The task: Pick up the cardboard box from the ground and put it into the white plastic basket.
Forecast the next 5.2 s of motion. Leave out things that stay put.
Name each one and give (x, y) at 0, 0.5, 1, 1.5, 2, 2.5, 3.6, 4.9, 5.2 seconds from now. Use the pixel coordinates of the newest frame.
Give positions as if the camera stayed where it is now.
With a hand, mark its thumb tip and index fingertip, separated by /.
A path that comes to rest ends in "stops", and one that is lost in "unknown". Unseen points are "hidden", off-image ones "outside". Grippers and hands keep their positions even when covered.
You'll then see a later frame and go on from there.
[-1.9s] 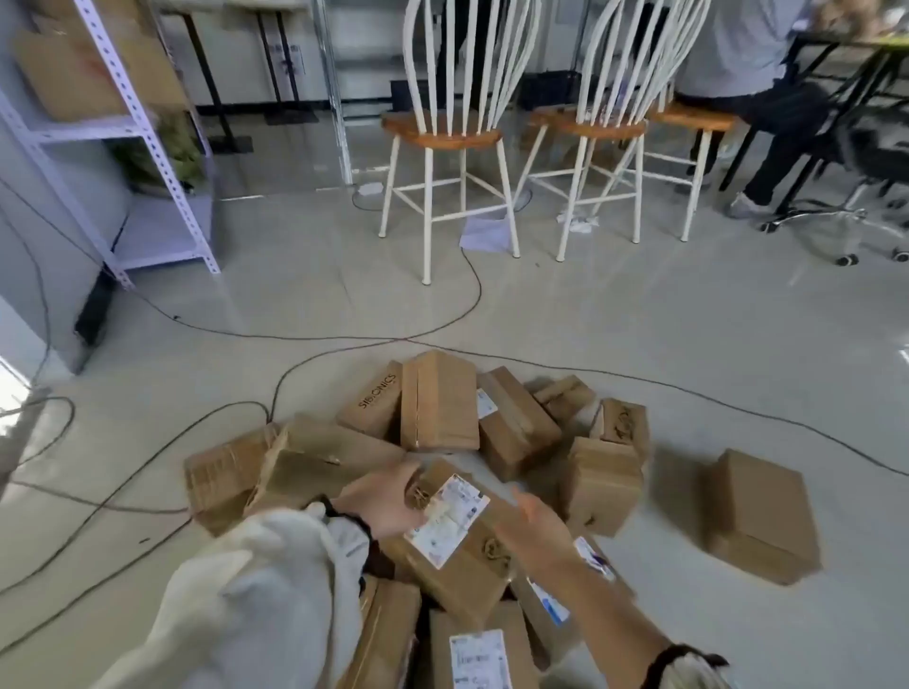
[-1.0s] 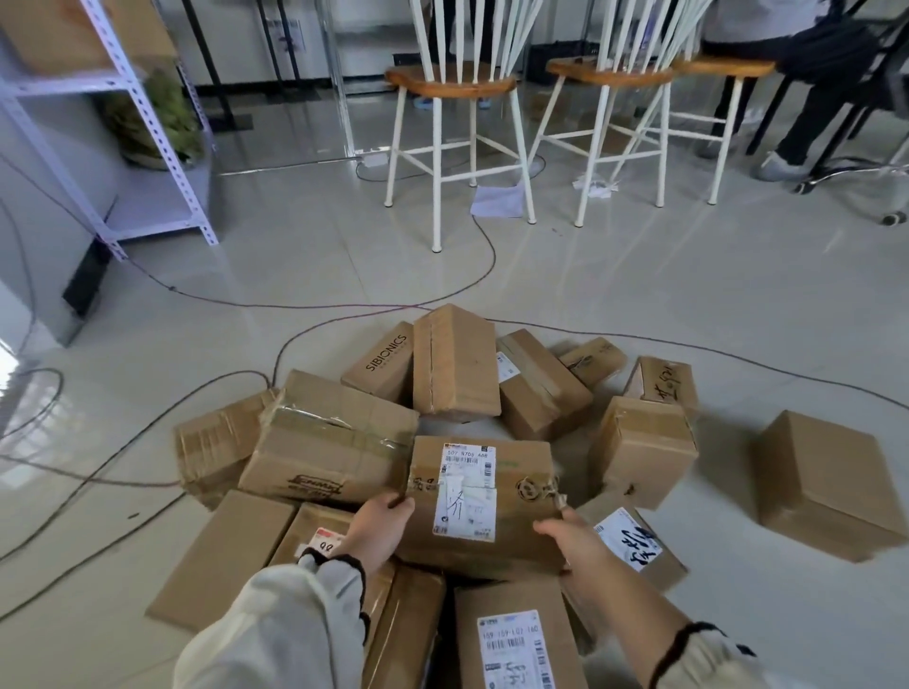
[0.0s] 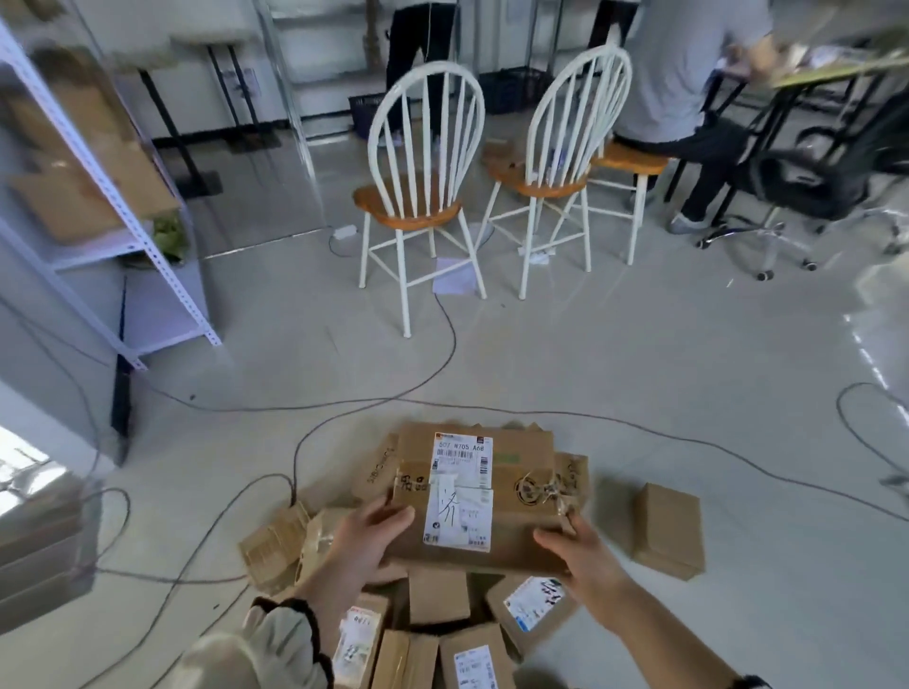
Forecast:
wide cardboard box with white label and twine: (477, 496) (748, 435) hidden hidden hidden hidden hidden hidden hidden
left hand: (416, 514)/(411, 499) (631, 418)/(620, 382) unknown
right hand: (533, 543)/(537, 509) outside unknown

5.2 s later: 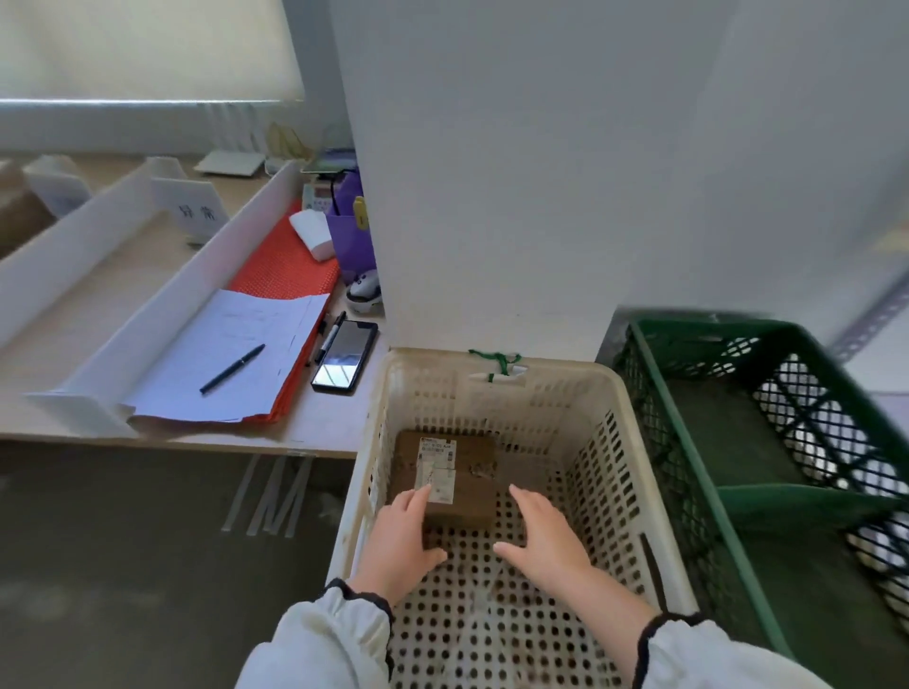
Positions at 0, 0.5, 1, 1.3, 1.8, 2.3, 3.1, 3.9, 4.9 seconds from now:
left hand: (446, 545)/(427, 475) (398, 633)/(375, 555) outside unknown
right hand: (489, 536)/(511, 477) (465, 617)/(459, 525) outside unknown

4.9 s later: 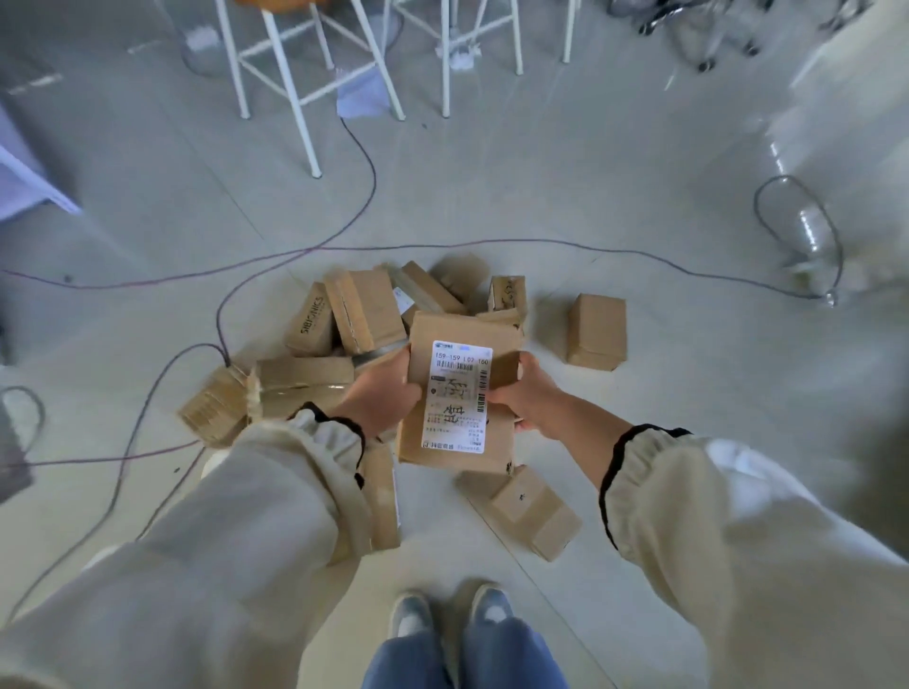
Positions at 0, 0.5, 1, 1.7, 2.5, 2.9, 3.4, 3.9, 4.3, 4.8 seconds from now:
small cardboard box with handwritten white label: (460, 393) (620, 114) outside hidden hidden hidden hidden hidden hidden hidden
left hand: (408, 389)/(420, 360) (590, 68)/outside outside unknown
right hand: (485, 397)/(505, 358) (672, 161)/(689, 90) outside unknown

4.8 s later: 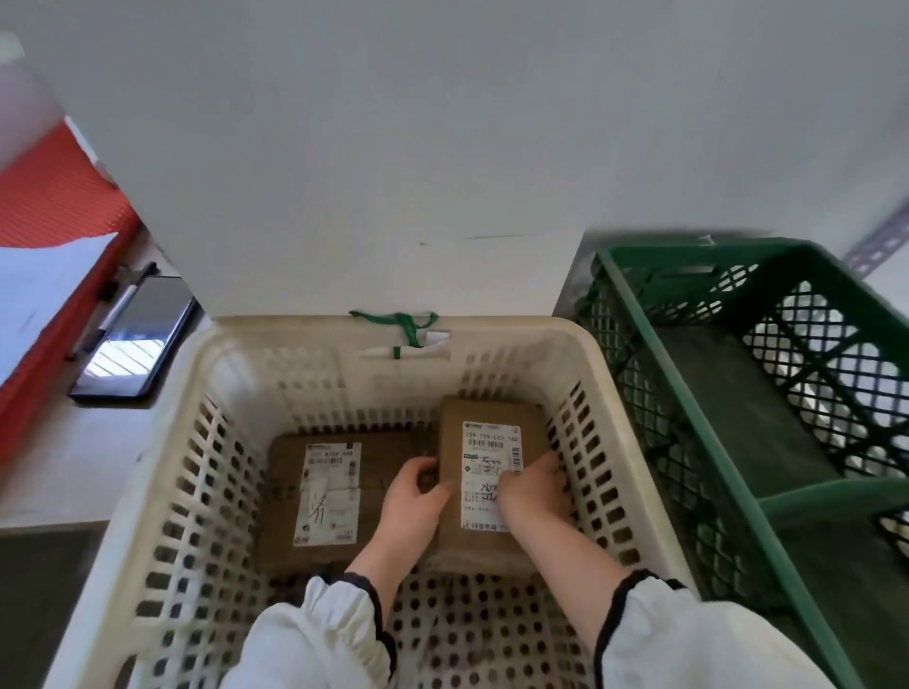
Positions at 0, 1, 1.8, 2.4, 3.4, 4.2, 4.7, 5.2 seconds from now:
small cardboard box with handwritten white label: (491, 483) (471, 482) (476, 495) (476, 495) hidden hidden hidden hidden
left hand: (450, 477)/(435, 457) (468, 545)/(445, 494) (412, 613)/(390, 537) outside unknown
right hand: (514, 470)/(558, 449) (472, 516)/(498, 465) (479, 617)/(493, 537) outside unknown

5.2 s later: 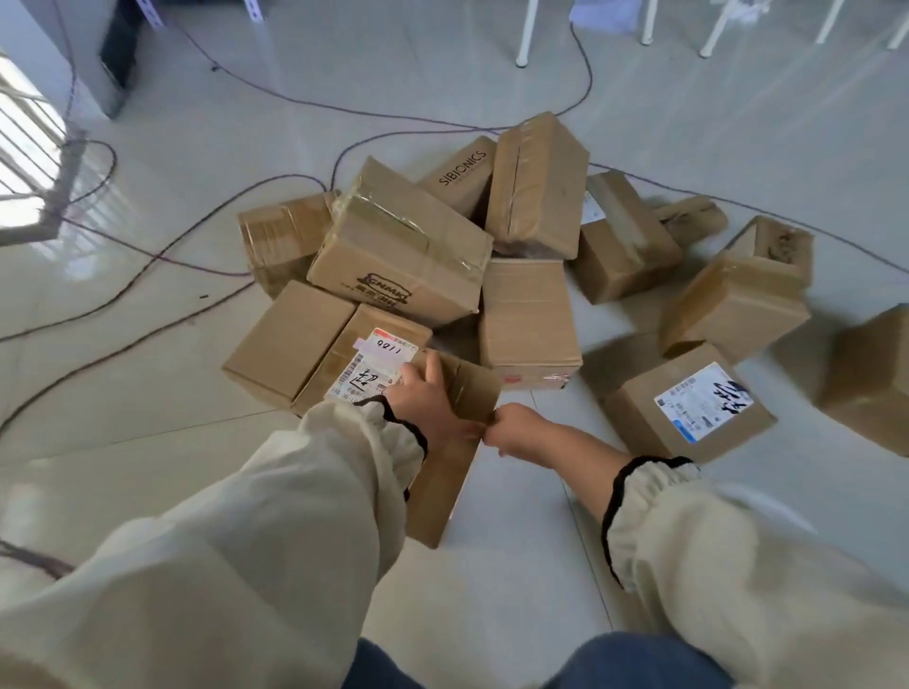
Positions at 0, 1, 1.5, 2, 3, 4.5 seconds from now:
long cardboard box with yellow-marked label: (447, 448) (501, 452) (496, 452) (519, 404) hidden hidden
left hand: (484, 427)/(433, 354) (466, 417)/(453, 394) (458, 425)/(442, 397) (469, 401)/(450, 366) unknown
right hand: (484, 435)/(487, 431) (544, 423)/(539, 432) (534, 422)/(540, 434) (557, 388)/(552, 407) unknown

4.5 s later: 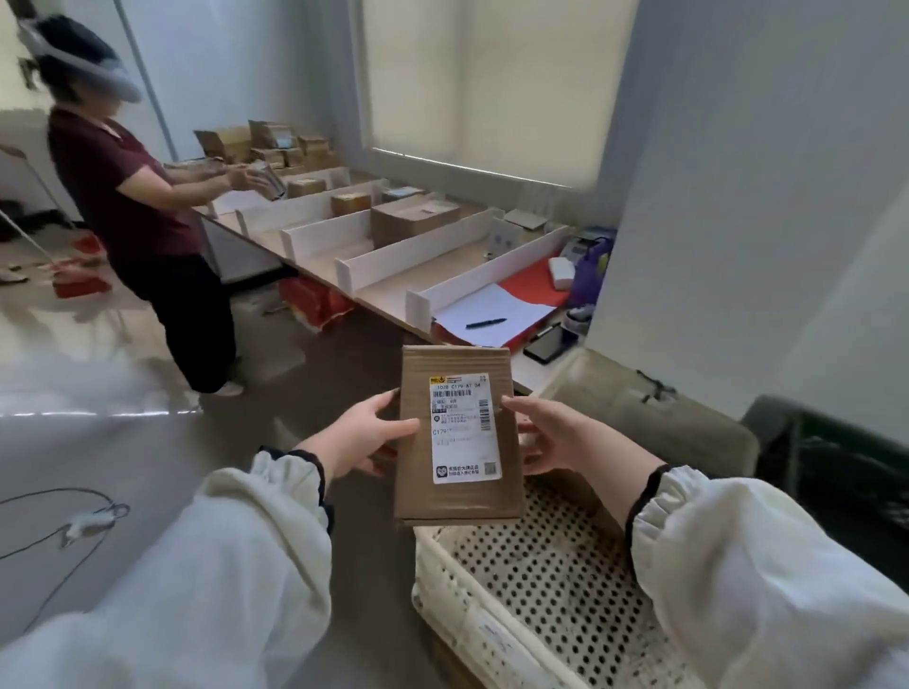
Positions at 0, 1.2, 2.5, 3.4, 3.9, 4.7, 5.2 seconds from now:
long cardboard box with yellow-marked label: (457, 433) (661, 462) (614, 563) (614, 554) (617, 564) (618, 563) (624, 535)
left hand: (419, 423)/(403, 391) (634, 439)/(626, 419) (593, 533)/(587, 526) (595, 529)/(588, 523) (598, 539)/(592, 531) (599, 543)/(588, 533) (592, 492)/(576, 486)
right hand: (496, 403)/(495, 420) (701, 465)/(700, 476) (653, 573)/(672, 584) (628, 572)/(655, 546) (628, 577)/(657, 560) (622, 566)/(645, 554) (608, 503)/(630, 509)

